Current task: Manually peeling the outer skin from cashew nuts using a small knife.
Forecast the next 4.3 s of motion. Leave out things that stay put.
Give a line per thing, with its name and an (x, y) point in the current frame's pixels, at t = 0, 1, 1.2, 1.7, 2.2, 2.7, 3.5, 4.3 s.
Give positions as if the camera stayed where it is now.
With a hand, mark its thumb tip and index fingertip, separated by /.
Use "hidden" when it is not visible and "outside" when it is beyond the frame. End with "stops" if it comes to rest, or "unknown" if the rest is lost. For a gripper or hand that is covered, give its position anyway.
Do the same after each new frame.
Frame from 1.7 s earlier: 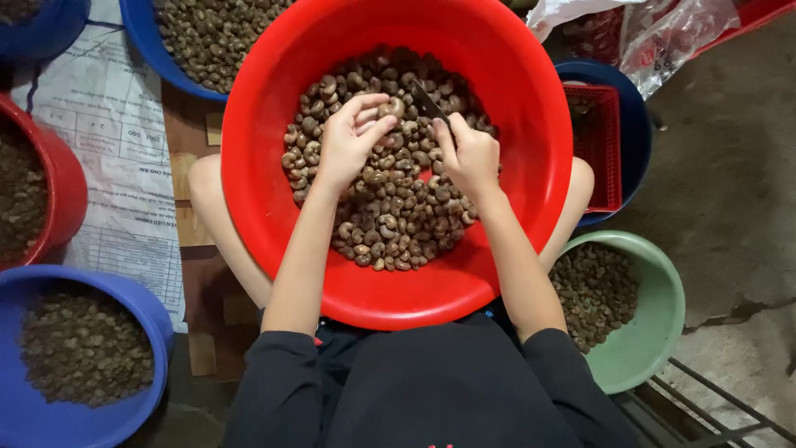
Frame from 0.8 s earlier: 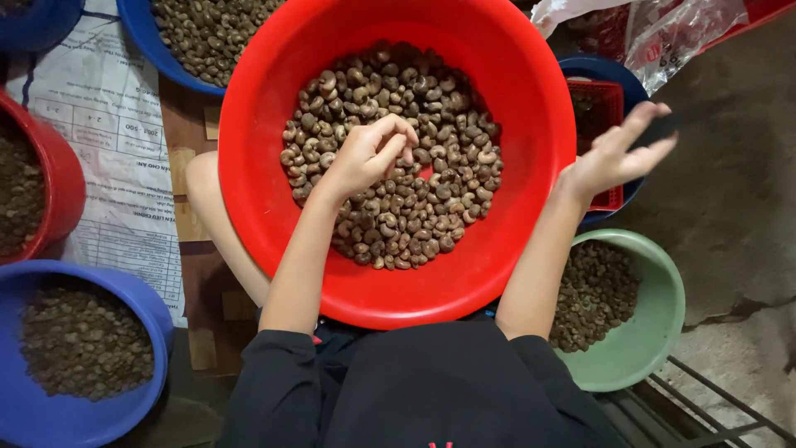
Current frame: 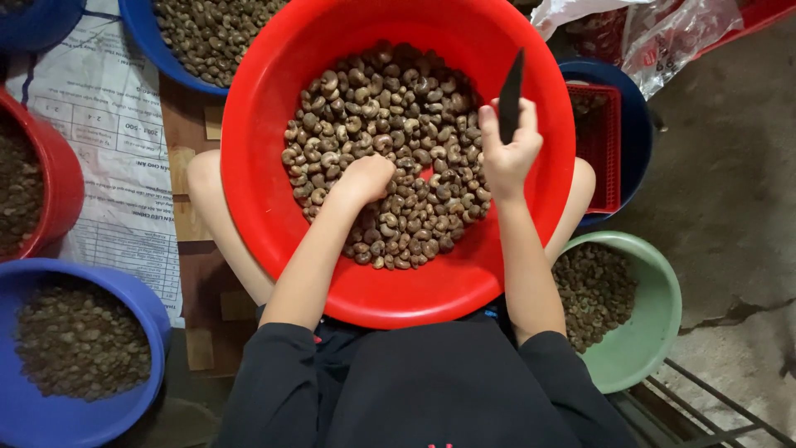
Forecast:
small dark-bladed knife: (510, 102) (457, 113) (459, 114) (440, 128) (439, 121) (443, 113) (424, 122) (435, 117)
cashew nut: hidden (423, 133) (424, 133) (405, 125) (413, 132) (419, 134) (387, 103) (412, 128)
left hand: (379, 191)/(379, 181) (426, 143)/(438, 120) (427, 145)/(439, 120) (410, 138)/(392, 154) (418, 157)/(397, 158) (417, 149)/(420, 130) (386, 118)/(383, 95) (416, 135)/(421, 132)
right hand: (485, 107)/(493, 105) (438, 133)/(441, 134) (438, 134)/(443, 139) (446, 135)/(452, 142) (441, 133)/(448, 137) (427, 133)/(429, 130) (431, 140)/(439, 139) (439, 130)/(431, 143)

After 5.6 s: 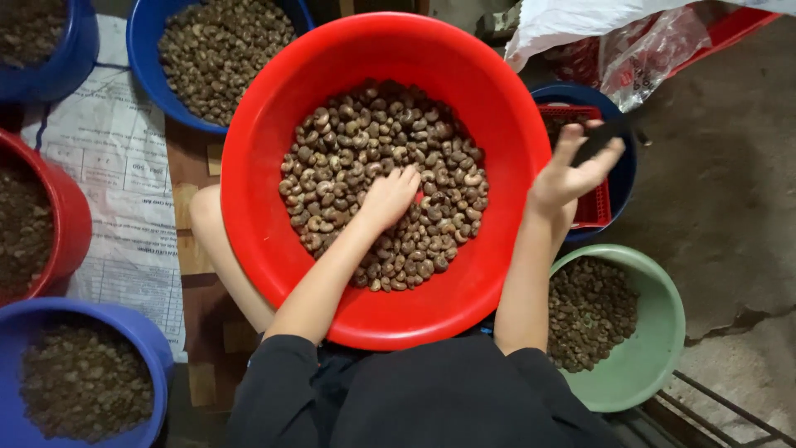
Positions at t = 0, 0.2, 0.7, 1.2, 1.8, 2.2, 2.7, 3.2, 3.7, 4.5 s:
small dark-bladed knife: (599, 139) (539, 133) (462, 131) (433, 139) (443, 138) (468, 123) (451, 130) stops
left hand: (415, 187)/(412, 178) (418, 194)/(412, 180) (430, 177)/(427, 158) (416, 170)/(419, 147) (413, 162)/(423, 159) (383, 156)/(370, 156) (400, 157)/(403, 147) (425, 188)/(428, 180) (397, 185)/(404, 179) (429, 187)/(431, 181)
right hand: (572, 117)/(600, 118) (507, 128)/(521, 132) (448, 134)/(451, 142) (426, 153)/(427, 160) (418, 155)/(427, 151) (452, 132)/(453, 142) (438, 143)/(441, 152) (434, 143)/(435, 148) (438, 142)/(438, 150) (441, 140)/(443, 148)

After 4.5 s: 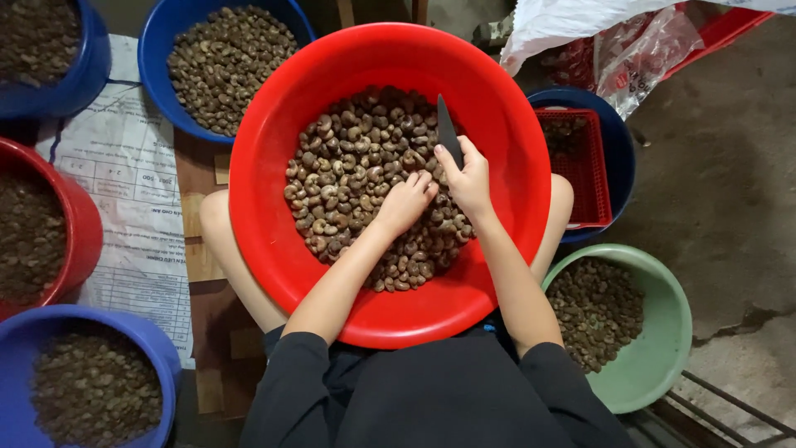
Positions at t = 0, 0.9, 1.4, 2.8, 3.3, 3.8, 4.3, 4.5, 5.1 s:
small dark-bladed knife: (449, 134) (424, 154) (428, 150) (438, 148) (410, 159) (408, 154) (424, 141) (415, 149) (419, 155)
cashew nut: hidden (393, 141) (391, 145) (421, 166) (391, 155) (400, 183) (409, 163) (399, 152) (401, 175)
left hand: (428, 192)/(430, 186) (393, 153)/(393, 136) (390, 157)/(393, 141) (414, 175)/(426, 175) (393, 165)/(396, 160) (408, 195)/(395, 186) (415, 174)/(416, 157) (400, 164)/(402, 151) (410, 178)/(408, 163)
right hand: (438, 145)/(440, 152) (426, 162)/(442, 172) (435, 159)/(448, 168) (427, 166)/(423, 160) (418, 169)/(428, 186) (406, 173)/(401, 170) (420, 162)/(409, 156) (425, 159)/(416, 172) (401, 176)/(410, 166)

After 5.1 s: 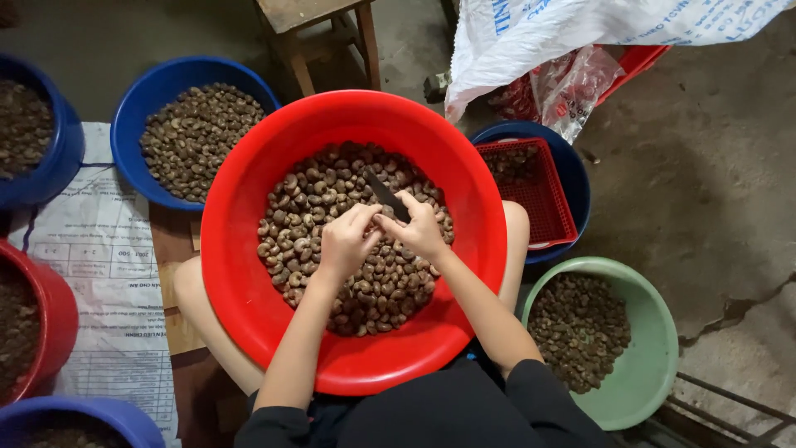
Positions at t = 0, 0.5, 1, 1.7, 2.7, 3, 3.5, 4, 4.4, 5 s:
small dark-bladed knife: (389, 199) (572, 173) (455, 173) (379, 194) (388, 186) (393, 185) (373, 195) (374, 205) (378, 198) (385, 188)
cashew nut: hidden hidden hidden (355, 193) (388, 214) (381, 210) (360, 201) (356, 203) (346, 195) (372, 212)
left hand: (384, 221)/(381, 207) (306, 199)/(316, 198) (348, 224)/(351, 216) (357, 205)/(350, 193) (377, 221)/(381, 209) (384, 226)/(370, 205) (356, 209)/(366, 208) (353, 207)/(359, 206) (343, 205)/(353, 199) (375, 224)/(368, 200)
right hand: (375, 220)/(382, 210) (552, 165)/(575, 167) (443, 171)/(453, 178) (391, 205)/(397, 206) (389, 200)/(384, 205) (383, 202)/(384, 204) (380, 205)/(391, 217) (377, 213)/(392, 224) (384, 208)/(397, 217) (377, 204)/(378, 208)

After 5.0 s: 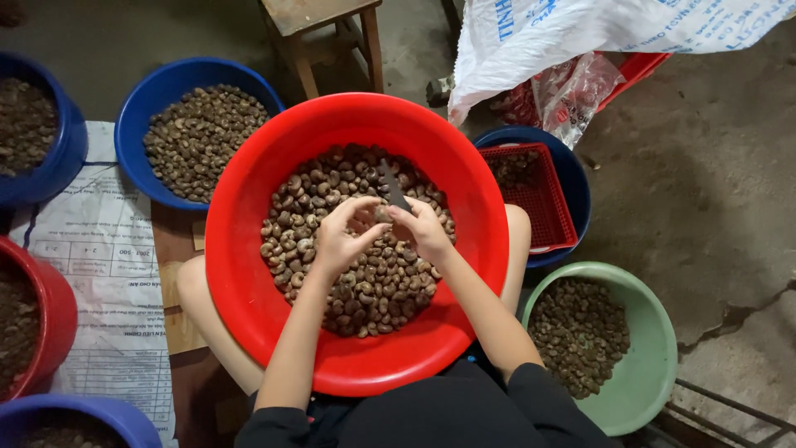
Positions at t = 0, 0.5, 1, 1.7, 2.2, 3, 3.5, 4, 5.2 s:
small dark-bladed knife: (396, 190) (389, 188) (385, 203) (389, 208) (421, 188) (463, 166) (490, 157) (478, 156) (400, 206)
cashew nut: (383, 214) (374, 203) (369, 211) (364, 205) hidden hidden hidden hidden hidden
left hand: (386, 226)/(379, 202) (376, 211)/(381, 201) (370, 218)/(368, 212) (367, 212)/(367, 211) (387, 219)/(383, 208) (406, 233)/(404, 223) (458, 176)/(455, 167) (413, 222)/(416, 217) (364, 208)/(371, 201)
right hand: (388, 205)/(388, 210) (389, 203)/(382, 206) (393, 213)/(403, 219) (397, 219)/(407, 219) (401, 202)/(408, 203) (448, 171)/(451, 183) (474, 166)/(477, 177) (464, 170)/(466, 176) (405, 214)/(401, 203)

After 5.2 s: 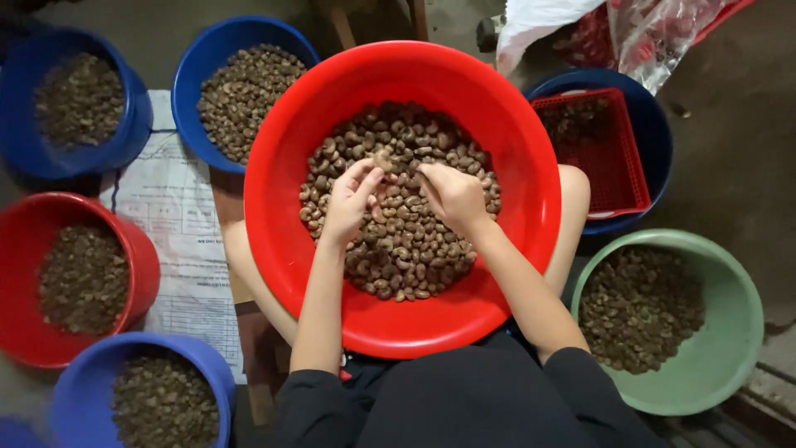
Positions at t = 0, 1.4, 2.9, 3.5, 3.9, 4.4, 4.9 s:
cashew nut: (382, 159) (380, 173) (373, 167) (386, 177) (399, 186) (390, 178) (390, 179)
left hand: (378, 171)/(386, 162) (381, 187)/(386, 171) (376, 178)/(370, 163) (388, 189)/(384, 172) (407, 197)/(405, 183) (393, 189)/(393, 190) (393, 188)/(398, 188)
right hand: (421, 177)/(418, 165) (427, 164)/(432, 166) (415, 180)/(424, 182) (417, 175)/(425, 182) (412, 180)/(401, 186) (421, 175)/(444, 187) (423, 182)/(444, 192)

